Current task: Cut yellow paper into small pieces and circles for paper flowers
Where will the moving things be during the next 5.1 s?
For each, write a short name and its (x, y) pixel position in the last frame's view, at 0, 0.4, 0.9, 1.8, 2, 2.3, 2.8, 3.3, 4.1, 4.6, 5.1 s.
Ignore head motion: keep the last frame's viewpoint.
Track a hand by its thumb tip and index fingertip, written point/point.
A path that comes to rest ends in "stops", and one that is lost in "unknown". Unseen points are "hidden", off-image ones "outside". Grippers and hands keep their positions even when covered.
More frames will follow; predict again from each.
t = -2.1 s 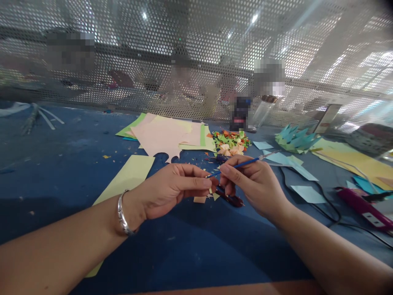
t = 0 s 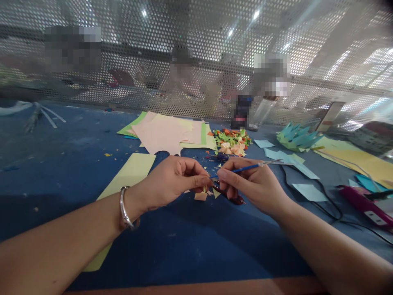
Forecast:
thin blue-handled craft tool: (244, 169) (244, 170) (244, 174) (244, 178) (244, 180) (245, 182) (246, 183) (245, 183) (246, 179) (250, 174) (257, 168)
narrow yellow paper strip: (206, 188) (205, 188) (205, 186) (201, 186) (200, 186) (200, 187) (206, 182) (206, 182) (204, 177) (206, 174) (200, 166)
left hand: (216, 181)/(209, 184) (217, 183)/(209, 187) (212, 186)/(209, 183) (211, 179)/(211, 181) (210, 177)/(209, 182) (209, 181)/(209, 181) (209, 181)/(209, 175) (208, 185)/(208, 175) (207, 182)/(208, 160) (210, 179)/(208, 158) (205, 170)/(201, 153)
right hand: (217, 176)/(223, 184) (217, 176)/(221, 186) (216, 180)/(221, 188) (218, 181)/(219, 189) (216, 183)/(219, 190) (216, 186)/(218, 191) (218, 183)/(220, 191) (217, 184)/(219, 192) (220, 179)/(221, 187) (223, 172)/(226, 185) (228, 162)/(229, 181)

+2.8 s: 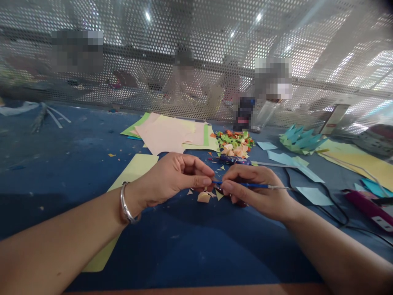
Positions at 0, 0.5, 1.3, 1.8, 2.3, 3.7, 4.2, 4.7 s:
thin blue-handled craft tool: (252, 185) (251, 186) (251, 182) (255, 176) (263, 171) (261, 175) (262, 173) (240, 179)
narrow yellow paper strip: (211, 184) (211, 184) (209, 178) (211, 176) (204, 168) (203, 165) (199, 163) (202, 169)
left hand: (214, 183)/(214, 177) (213, 187)/(213, 177) (212, 183)/(213, 161) (215, 181)/(212, 159) (210, 172)/(206, 154) (205, 164)/(200, 155) (203, 162)/(201, 152) (205, 168)/(204, 158)
right hand: (223, 186)/(225, 193) (222, 187)/(224, 194) (225, 181)/(225, 189) (228, 174)/(231, 187) (233, 164)/(234, 183) (232, 168)/(233, 183) (232, 165)/(234, 181) (229, 176)/(231, 179)

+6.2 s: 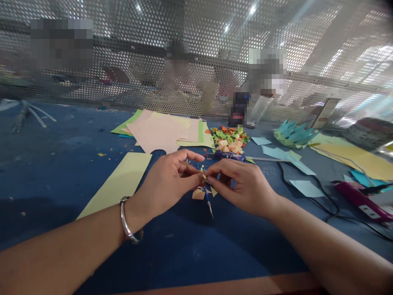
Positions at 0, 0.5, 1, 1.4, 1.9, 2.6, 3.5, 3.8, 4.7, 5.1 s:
narrow yellow paper strip: (204, 176) (204, 176) (204, 175) (203, 174) (203, 173) (204, 173) (197, 171) (193, 170) stops
left hand: (208, 176)/(205, 162) (208, 176)/(204, 163) (208, 174)/(205, 162) (207, 171)/(203, 159) (207, 172)/(202, 159) (211, 174)/(201, 157) (199, 171)/(192, 147) (190, 167)/(189, 149) unknown
right hand: (213, 180)/(207, 180) (212, 179)/(209, 181) (211, 179)/(207, 177) (210, 179)/(205, 176) (210, 179)/(206, 176) (210, 178)/(208, 178) (218, 178)/(220, 180) (222, 188)/(226, 191) (223, 186)/(231, 190) (214, 186)/(215, 189)

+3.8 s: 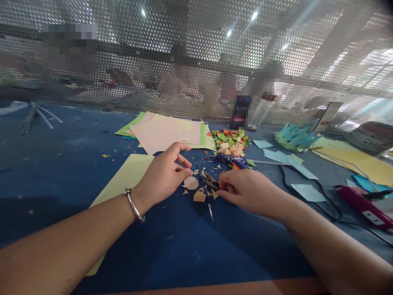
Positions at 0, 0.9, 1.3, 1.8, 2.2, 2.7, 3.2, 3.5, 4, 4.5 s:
small folded peach-yellow paper piece: (199, 197) (199, 197) (199, 197) (198, 191) (205, 173) (204, 171) (204, 175) (204, 177) stops
right hand: (223, 191)/(227, 193) (224, 189)/(232, 193) (215, 189)/(216, 191) (210, 193)/(208, 197) (215, 182)/(212, 183) stops

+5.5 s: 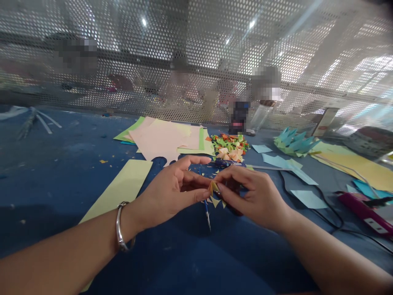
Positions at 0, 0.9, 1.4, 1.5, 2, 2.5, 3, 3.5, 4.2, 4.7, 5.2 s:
small folded peach-yellow paper piece: (213, 188) (210, 188) (208, 189) (209, 190) (205, 189) (199, 217) (201, 215) (211, 182) stops
left hand: (212, 192)/(210, 163) (207, 189)/(205, 191) (202, 189)/(202, 192) (204, 189)/(203, 191) (208, 185)/(201, 184) (201, 211)/(201, 209) (206, 204)/(204, 199) (194, 172)/(195, 170) (196, 183)/(208, 181) (195, 185)/(208, 181) (206, 189)/(208, 182)
right hand: (220, 187)/(215, 188) (216, 189)/(211, 188) (213, 191)/(211, 190) (213, 191)/(211, 190) (214, 193)/(210, 194) (209, 216)/(196, 210) (210, 218)/(202, 215) (218, 187)/(213, 183) (220, 185)/(215, 180) stops

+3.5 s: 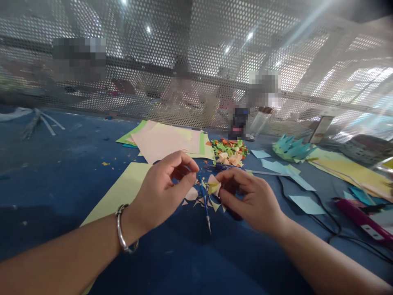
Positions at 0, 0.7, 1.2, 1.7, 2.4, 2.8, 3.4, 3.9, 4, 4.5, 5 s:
left hand: (198, 175)/(199, 173) (199, 186)/(211, 184) (198, 187)/(211, 184) (209, 192)/(211, 185) (205, 185)/(208, 186) (207, 188)/(208, 186) (206, 191)/(208, 190) (208, 190)/(206, 192) (208, 189)/(206, 191) (207, 193)/(207, 190) (202, 194)/(205, 194)

